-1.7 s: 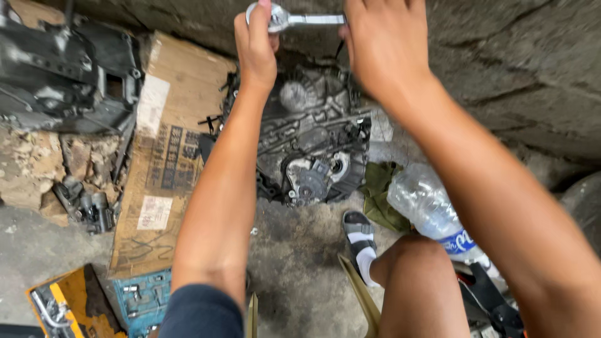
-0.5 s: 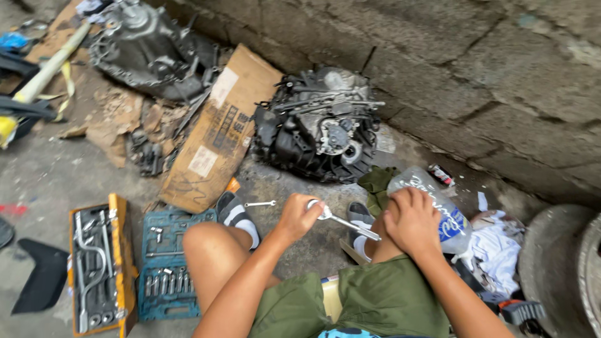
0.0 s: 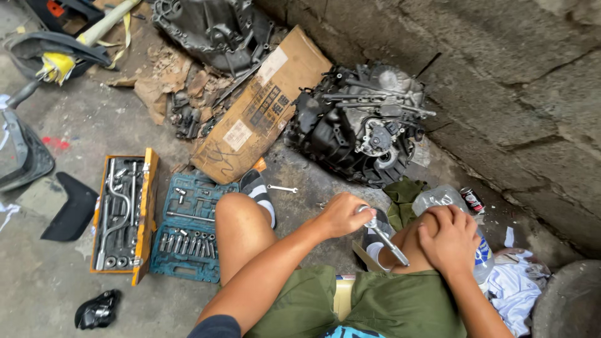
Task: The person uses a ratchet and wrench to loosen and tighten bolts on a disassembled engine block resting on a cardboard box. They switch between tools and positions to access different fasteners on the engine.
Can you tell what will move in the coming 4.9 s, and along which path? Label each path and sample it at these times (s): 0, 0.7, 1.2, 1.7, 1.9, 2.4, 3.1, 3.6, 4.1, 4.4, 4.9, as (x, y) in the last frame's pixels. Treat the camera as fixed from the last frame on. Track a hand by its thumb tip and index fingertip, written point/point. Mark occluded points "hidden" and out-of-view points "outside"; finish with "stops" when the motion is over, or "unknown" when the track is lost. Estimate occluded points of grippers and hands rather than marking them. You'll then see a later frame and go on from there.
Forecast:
chrome ratchet wrench: (383, 236) (390, 239) (393, 225) (390, 228) (382, 229) (325, 116) (319, 133) (319, 136) (320, 140) (315, 146) (308, 148)
left hand: (373, 214)/(360, 220) (375, 221)/(373, 223) (380, 206)/(378, 207) (375, 192)/(375, 199) (368, 186)/(368, 197) (305, 94)/(310, 113) (300, 115)/(306, 126) (301, 120)/(303, 133) (304, 123)/(306, 137) (302, 121)/(307, 133) (316, 131)/(313, 132)
right hand: (421, 228)/(429, 211) (420, 228)/(428, 212) (425, 223)/(435, 207) (419, 239)/(432, 212) (421, 238)/(426, 215) (329, 126)/(330, 121) (324, 134)/(323, 129) (325, 137)/(324, 132) (327, 141)/(324, 137) (322, 149)/(318, 143) (306, 154)/(306, 151)

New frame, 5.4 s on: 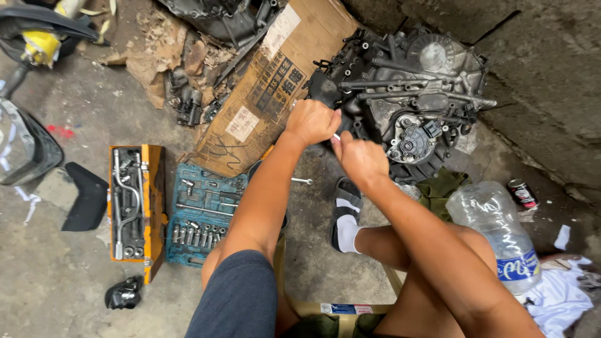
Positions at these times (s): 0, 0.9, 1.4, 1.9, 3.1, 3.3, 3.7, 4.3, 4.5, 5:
chrome ratchet wrench: (334, 137) (340, 107) (337, 107) (326, 93) (322, 134) (328, 123) (331, 123) (334, 100) (332, 87) (329, 87)
left hand: (341, 109)/(325, 122) (322, 101)/(325, 107) (308, 106)/(322, 116) (293, 69)/(301, 84) (324, 92)/(323, 107) (318, 89)/(321, 95) (334, 97)/(321, 106) (311, 91)/(317, 105) (305, 89)/(314, 113) (298, 53)/(307, 70)
right hand: (333, 139)/(349, 144) (345, 108)/(357, 97) (343, 108)/(346, 91) (329, 98)/(340, 88) (326, 149)/(334, 148) (331, 133)/(341, 135) (336, 129)/(346, 130) (339, 90)/(353, 79) (336, 71)/(347, 64) (336, 100)/(350, 100)

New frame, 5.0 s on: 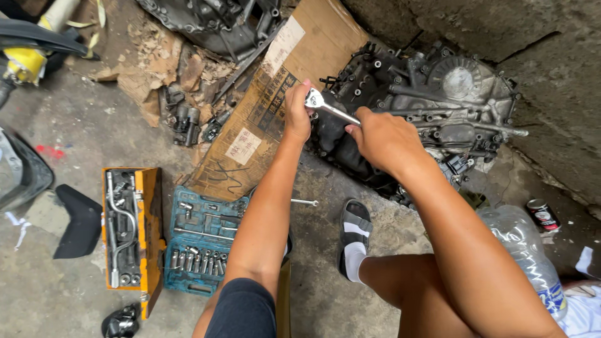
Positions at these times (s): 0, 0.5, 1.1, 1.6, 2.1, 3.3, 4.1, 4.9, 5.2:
chrome ratchet wrench: (340, 114) (346, 126) (320, 148) (331, 141) (345, 120) (355, 86) (348, 107) (326, 121) (326, 127)
left hand: (304, 76)/(315, 94) (318, 87)/(319, 107) (334, 97)/(335, 109) (346, 104)/(331, 112) (334, 89)/(325, 101) (326, 72)/(325, 93) (340, 82)/(343, 84) (353, 81)/(343, 83) (352, 83)/(346, 84)
right hand: (347, 130)/(363, 128) (350, 138)/(364, 138) (310, 162)/(318, 169) (328, 149)/(333, 160) (352, 131)/(362, 127) (378, 90)/(379, 75) (365, 129)/(363, 115) (325, 153)/(334, 146) (319, 151)/(328, 147)

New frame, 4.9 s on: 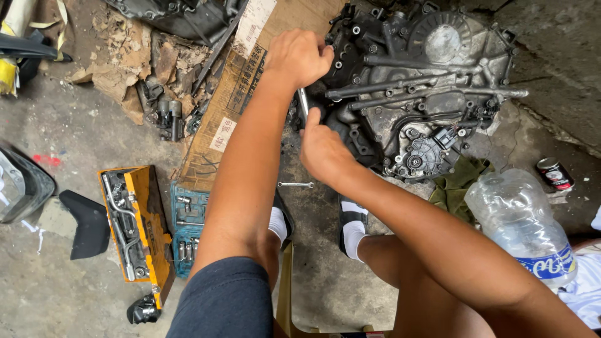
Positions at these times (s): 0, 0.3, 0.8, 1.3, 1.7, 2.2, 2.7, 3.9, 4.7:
chrome ratchet wrench: (303, 101) (304, 108) (307, 100) (291, 97) (302, 93) (304, 92) (305, 92) (322, 28) (347, 33)
left hand: (328, 52)/(319, 55) (326, 55)/(321, 57) (310, 45)/(305, 51) (304, 44)/(293, 55) (309, 41)/(301, 52) (309, 41)/(301, 50) (309, 39)/(302, 47) (287, 23)/(298, 54) (311, 20)/(315, 50)
right hand: (305, 136)/(314, 128) (299, 134)/(309, 130) (311, 124)/(322, 122) (298, 105)/(297, 133) (307, 101)/(320, 137) (307, 100)/(324, 138) (307, 100)/(327, 138) (356, 21)/(350, 6) (364, 40)/(378, 25)

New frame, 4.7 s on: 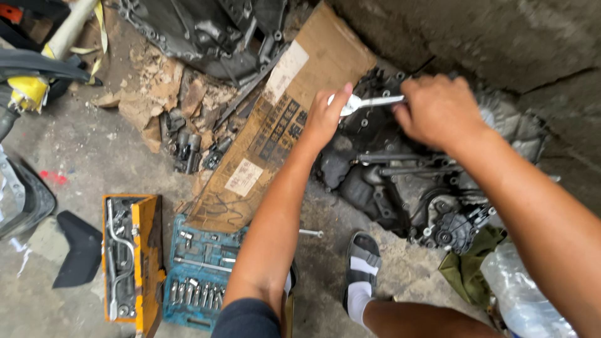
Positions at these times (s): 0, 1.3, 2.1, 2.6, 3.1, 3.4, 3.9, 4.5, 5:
chrome ratchet wrench: (380, 100) (301, 160) (313, 158) hidden hidden hidden hidden (338, 142) (278, 212)
left hand: (348, 86)/(346, 111) (335, 123)/(347, 128) (351, 117)/(362, 110) (375, 90)/(357, 100) (368, 92)/(360, 97) (367, 93)/(359, 99) (368, 92)/(362, 98) (361, 80)/(354, 97) (261, 162)/(264, 169)
right hand: (396, 109)/(411, 97) (296, 144)/(286, 159) (290, 141)/(283, 158) (296, 134)/(278, 138) (287, 135)/(274, 146) (286, 139)/(277, 151) (288, 145)/(283, 159) (314, 158)/(335, 167) (277, 251)/(315, 248)

